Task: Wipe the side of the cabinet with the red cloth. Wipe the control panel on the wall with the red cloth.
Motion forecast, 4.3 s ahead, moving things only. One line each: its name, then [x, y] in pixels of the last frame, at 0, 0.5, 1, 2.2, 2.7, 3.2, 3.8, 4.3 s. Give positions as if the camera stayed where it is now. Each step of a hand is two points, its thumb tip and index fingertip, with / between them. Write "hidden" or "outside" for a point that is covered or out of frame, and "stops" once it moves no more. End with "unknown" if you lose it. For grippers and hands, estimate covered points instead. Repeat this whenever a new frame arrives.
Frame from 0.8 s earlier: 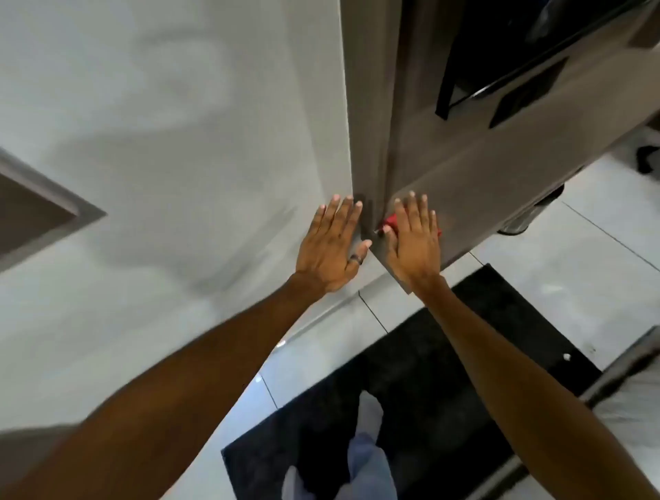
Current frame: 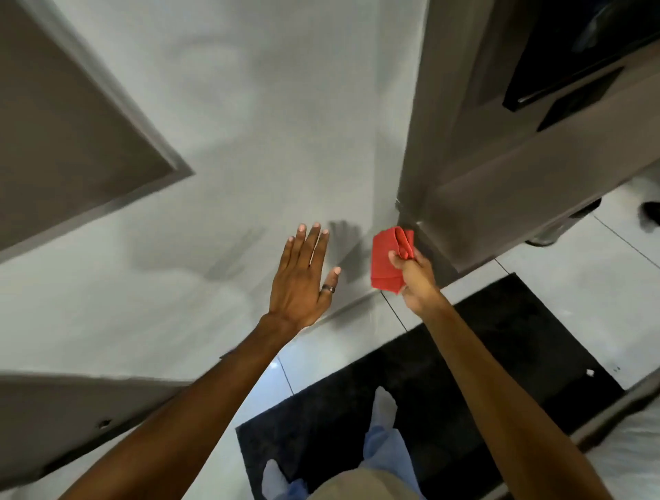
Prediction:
red cloth: [391, 258] [48, 220] outside outside outside outside outside outside
left hand: [337, 268]/[324, 232] outside outside outside outside outside outside outside
right hand: [389, 254]/[393, 241] [28, 232]/[54, 169] outside outside outside outside outside outside

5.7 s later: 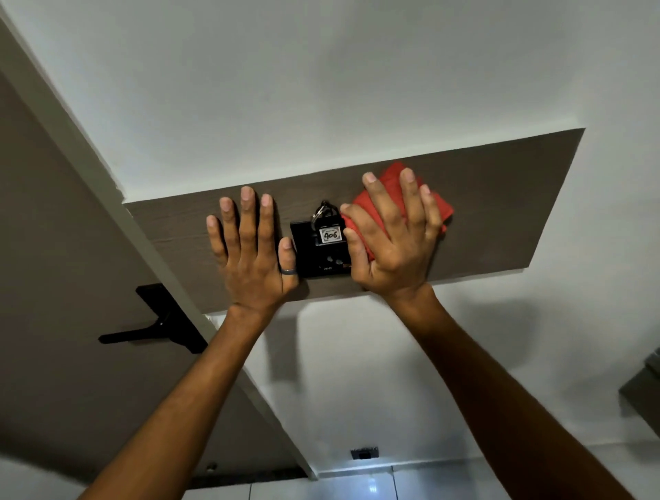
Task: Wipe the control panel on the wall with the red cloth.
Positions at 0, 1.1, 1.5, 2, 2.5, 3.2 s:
red cloth: [397, 207] [342, 253] [333, 254] [368, 244] [384, 237] [515, 323]
left hand: [278, 237]/[255, 197] [277, 238]/[258, 198] [274, 241]/[257, 200] [274, 239]/[256, 200] [276, 241]/[257, 202] [465, 316]/[469, 271]
right hand: [355, 218]/[353, 195] [304, 267]/[298, 241] [303, 253]/[313, 223] [337, 258]/[335, 228] [360, 246]/[363, 220] [543, 301]/[523, 290]

